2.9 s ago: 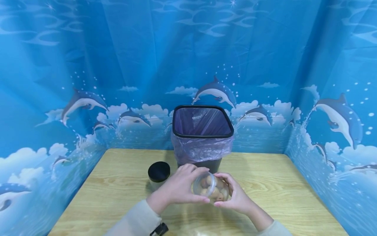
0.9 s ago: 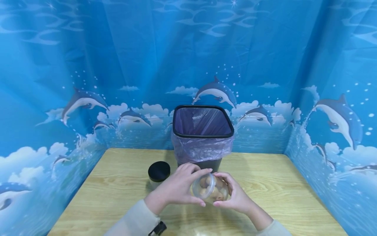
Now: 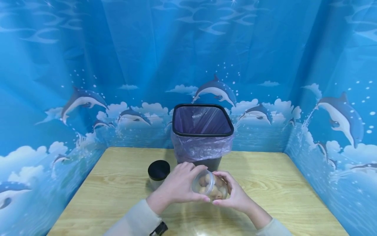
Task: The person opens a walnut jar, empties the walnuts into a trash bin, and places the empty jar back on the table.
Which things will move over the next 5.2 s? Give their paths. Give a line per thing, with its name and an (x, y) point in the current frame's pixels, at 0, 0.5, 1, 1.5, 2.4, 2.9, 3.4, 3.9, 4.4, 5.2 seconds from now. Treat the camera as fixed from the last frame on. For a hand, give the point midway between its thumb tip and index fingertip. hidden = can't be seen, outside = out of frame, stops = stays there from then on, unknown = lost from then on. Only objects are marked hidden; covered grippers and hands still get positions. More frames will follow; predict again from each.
clear plastic lid: (203, 184) (202, 181) (202, 180) (202, 182) (201, 184) (200, 182) (199, 181) (198, 179) (194, 178) (190, 179)
left hand: (208, 184) (206, 182) (205, 179) (205, 184) (204, 186) (204, 183) (203, 182) (201, 181) (199, 179) (193, 179)

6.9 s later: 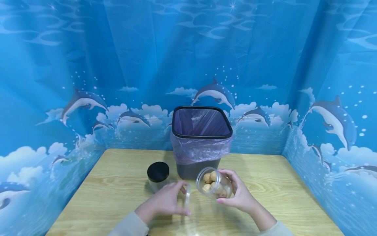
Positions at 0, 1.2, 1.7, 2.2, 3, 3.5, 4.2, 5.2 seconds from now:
clear plastic lid: (186, 198) (185, 202) (185, 204) stops
left hand: (189, 199) (187, 202) (186, 205) (186, 207) (184, 210) (185, 209) (185, 208) (185, 195)

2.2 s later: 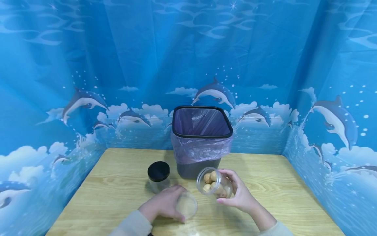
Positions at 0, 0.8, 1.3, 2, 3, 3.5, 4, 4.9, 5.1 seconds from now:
clear plastic jar: (216, 184) (216, 184) (216, 183) (216, 183) (218, 181) (221, 181) (224, 180) stops
bunch of walnuts: (213, 183) (213, 183) (214, 183) (214, 183) (217, 181) (219, 180) (221, 179) stops
left hand: (186, 207) (185, 209) (185, 208) (185, 207) (185, 194) (180, 180) (176, 163) (181, 135) (184, 131)

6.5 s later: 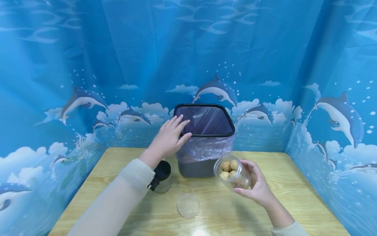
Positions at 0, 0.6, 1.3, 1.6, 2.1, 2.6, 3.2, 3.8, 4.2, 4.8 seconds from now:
clear plastic jar: (233, 173) (234, 166) (241, 152) (244, 146) (248, 135) (247, 122) (241, 112) (238, 109) (236, 110) (234, 113)
bunch of walnuts: (230, 171) (233, 164) (240, 150) (243, 144) (246, 133) (244, 121) (238, 112) (235, 109) (234, 110) (231, 115)
right hand: (238, 175) (240, 168) (246, 155) (250, 147) (253, 136) (251, 123) (244, 111) (237, 109) (235, 110) (233, 113)

